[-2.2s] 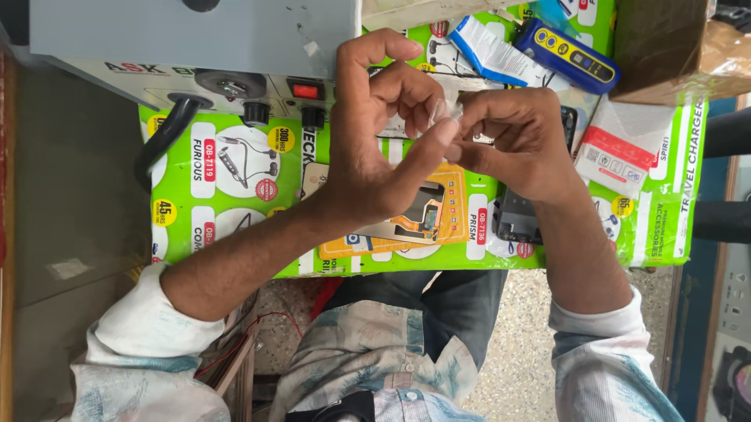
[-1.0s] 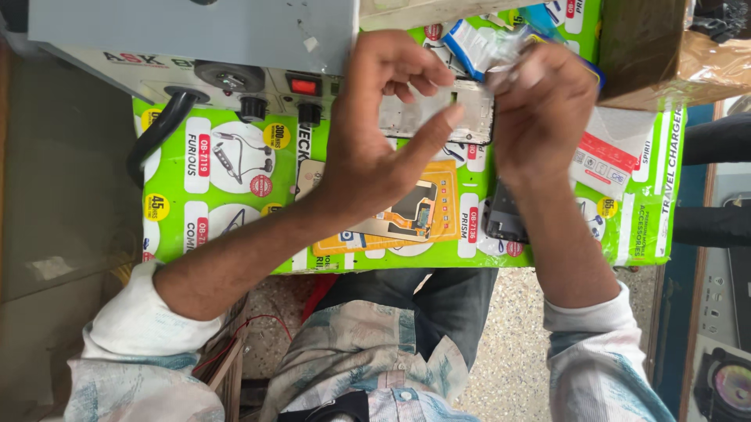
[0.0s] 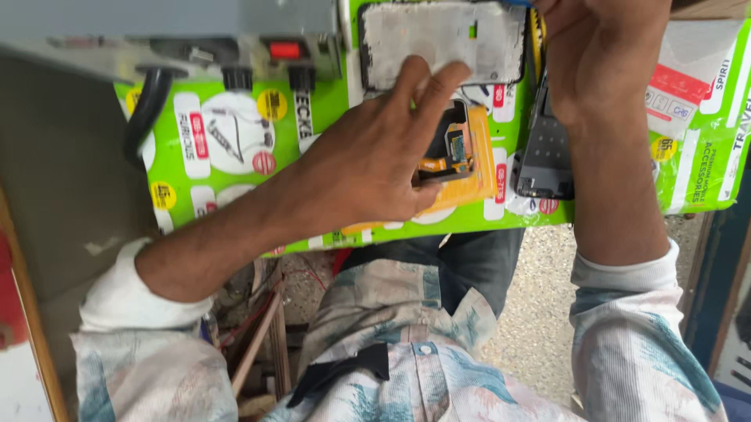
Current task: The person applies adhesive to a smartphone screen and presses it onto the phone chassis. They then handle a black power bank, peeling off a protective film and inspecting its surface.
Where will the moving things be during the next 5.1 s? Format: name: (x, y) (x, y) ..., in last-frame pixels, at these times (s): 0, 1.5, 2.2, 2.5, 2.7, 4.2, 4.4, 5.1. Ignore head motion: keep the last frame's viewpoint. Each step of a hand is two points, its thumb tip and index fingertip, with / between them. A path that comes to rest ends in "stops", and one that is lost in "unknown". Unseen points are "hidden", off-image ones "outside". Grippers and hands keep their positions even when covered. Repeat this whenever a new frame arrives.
smartphone screen with orange flex cable: (439, 147) (408, 52) (410, 55) (410, 56) (410, 56) stops
left hand: (425, 188)/(452, 78) (397, 109)/(439, 48) (406, 103)/(467, 39) (405, 109)/(462, 39) (409, 111)/(472, 30) (414, 103)/(481, 38) stops
right hand: outside (501, 37)/(497, 29) (505, 50)/(503, 38) (495, 51)/(499, 33) (498, 54)/(503, 40) (499, 58)/(518, 57) stops

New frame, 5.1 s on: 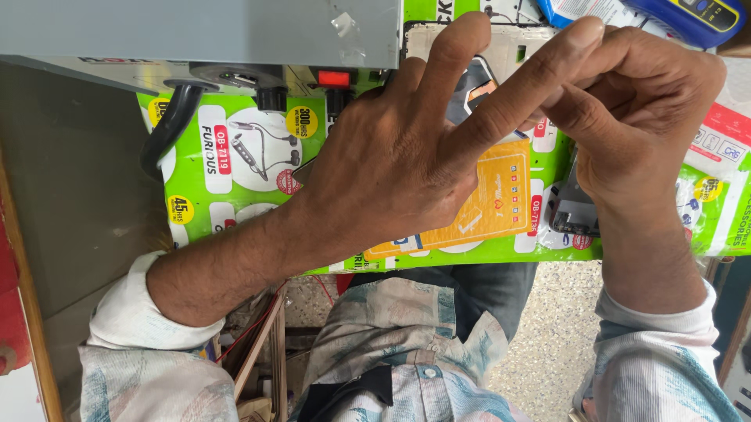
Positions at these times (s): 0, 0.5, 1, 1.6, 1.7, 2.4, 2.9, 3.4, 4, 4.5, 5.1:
left hand: (448, 123)/(541, 74) (444, 126)/(545, 76) (444, 124)/(542, 69) (449, 122)/(536, 73) (455, 123)/(536, 68) (456, 131)/(545, 61) (442, 152)/(533, 82) (457, 138)/(538, 71) (449, 130)/(521, 70) (451, 134)/(506, 51) (462, 130)/(526, 45)
right hand: (542, 81)/(556, 87) (546, 95)/(554, 79) (541, 88)/(556, 80) (544, 84)/(562, 88) (542, 90)/(558, 88) (581, 86)/(571, 69) (556, 93)/(561, 70) (556, 93)/(562, 69) (563, 85)/(565, 75) (548, 86)/(552, 82) (546, 77)/(547, 74)

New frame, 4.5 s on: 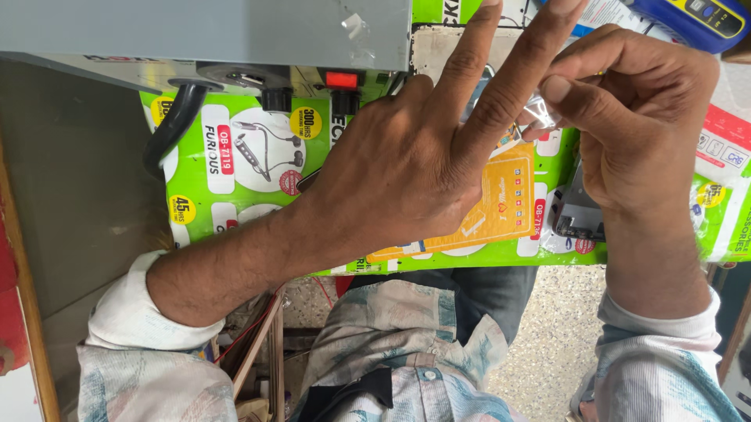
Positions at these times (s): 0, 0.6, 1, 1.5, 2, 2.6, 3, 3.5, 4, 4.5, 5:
small piece of clear adhesive tape: (539, 110) (535, 114) (531, 119) (529, 121) (527, 125) (524, 129) (528, 117) (530, 115) stops
left hand: (454, 136)/(513, 54) (465, 132)/(533, 48) (459, 135)/(531, 57) (468, 133)/(527, 62) (454, 133)/(519, 76) (468, 138)/(519, 71) (451, 134)/(504, 65) (444, 136)/(502, 58) (444, 137)/(499, 60) (445, 142)/(500, 63) (436, 147)/(499, 62)

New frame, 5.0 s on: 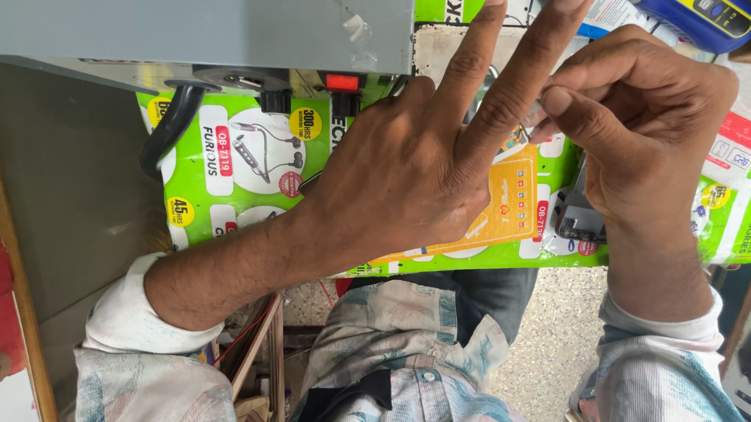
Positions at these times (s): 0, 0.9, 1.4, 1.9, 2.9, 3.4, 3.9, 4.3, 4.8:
small piece of clear adhesive tape: (536, 111) (540, 114) (540, 110) (540, 114) (530, 117) (528, 118) (540, 101) (552, 92) (556, 90)
smartphone screen with orange flex cable: (480, 101) (479, 102) (478, 103) (478, 103) (476, 101) (473, 100) (497, 127) (502, 130) (503, 129)
left hand: (437, 148)/(503, 62) (437, 157)/(507, 58) (448, 147)/(512, 60) (439, 156)/(510, 54) (441, 160)/(499, 58) (441, 165)/(506, 37) (447, 163)/(442, 52) (444, 158)/(447, 59) (446, 160)/(453, 63)
right hand: (551, 89)/(559, 84) (559, 102)/(567, 96) (558, 99)/(567, 90) (556, 98)/(563, 96) (540, 107)/(548, 87) (543, 124)/(547, 87) (555, 132)/(561, 82) (562, 113)/(574, 93) (564, 110)/(573, 98)

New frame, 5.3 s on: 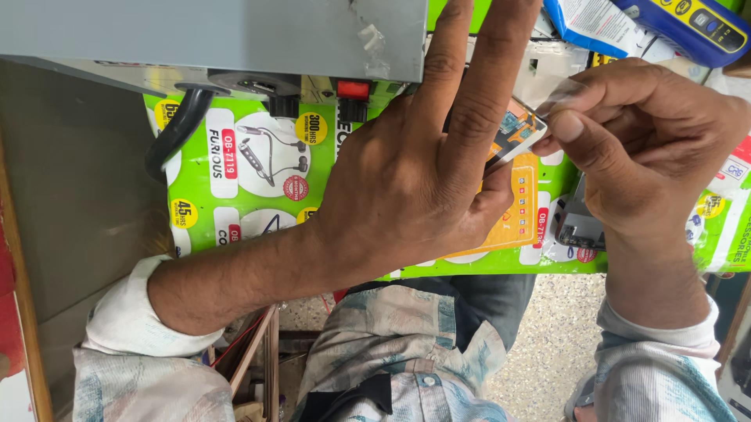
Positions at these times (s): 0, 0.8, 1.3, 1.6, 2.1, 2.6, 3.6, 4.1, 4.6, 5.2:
small piece of clear adhesive tape: (561, 96) (556, 103) (554, 103) (554, 102) (548, 117) (530, 129) hidden hidden hidden (536, 139)
smartphone screen with orange flex cable: (507, 135) (506, 135) (507, 135) (507, 135) (506, 133) (504, 136) (494, 112) (488, 115) (482, 116) (471, 111)
left hand: (443, 166)/(459, 72) (448, 167)/(457, 69) (444, 165)/(456, 75) (439, 164)/(458, 73) (442, 164)/(456, 73) (447, 165)/(457, 71) (454, 149)/(515, 106) (452, 149)/(509, 97) stops
right hand: (561, 113)/(573, 103) (557, 114)/(571, 113) (557, 117)/(573, 109) (559, 120)/(574, 107) (550, 120)/(574, 111) (535, 141)/(583, 89) (551, 120)/(541, 100) (533, 108)/(536, 120) (610, 112)/(581, 112) (559, 158)/(569, 101)

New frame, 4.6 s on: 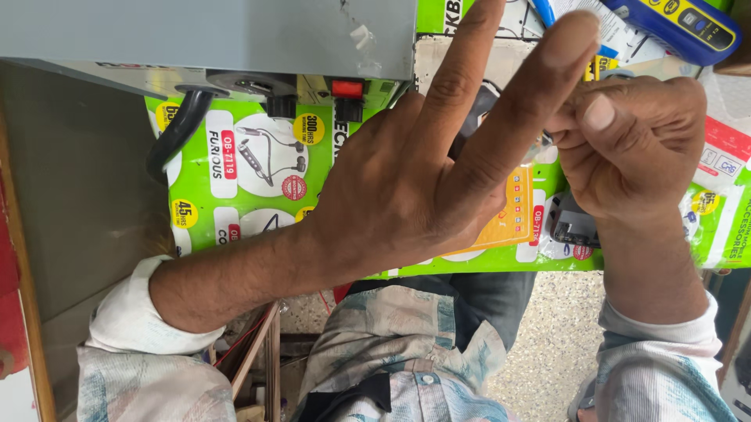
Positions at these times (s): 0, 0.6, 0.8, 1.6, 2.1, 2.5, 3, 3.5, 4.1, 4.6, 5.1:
small piece of clear adhesive tape: hidden (530, 138) (526, 136) (553, 114) (552, 112) (551, 113) (560, 111) (562, 107) (565, 108) (570, 110) (536, 149)
smartphone screen with orange flex cable: (476, 115) (466, 111) (459, 106) (467, 109) (466, 110) (464, 109) (467, 114) (465, 116) (465, 115) (468, 114) (462, 114)
left hand: (449, 149)/(499, 91) (446, 149)/(500, 93) (444, 148)/(497, 91) (451, 148)/(508, 90) (452, 151)/(510, 94) (450, 150)/(507, 97) (451, 152)/(514, 97) (451, 152)/(513, 98) (451, 152)/(513, 98) (449, 152)/(516, 94) (448, 154)/(513, 102)
right hand: (603, 111)/(575, 111) (554, 156)/(562, 100) (523, 147)/(579, 93) (564, 112)/(586, 92) (572, 115)/(588, 100) (567, 110)/(568, 111) (577, 112)/(585, 111) (577, 115)/(584, 114) (582, 121)/(580, 119) (582, 121)/(578, 116) (562, 144)/(586, 123)

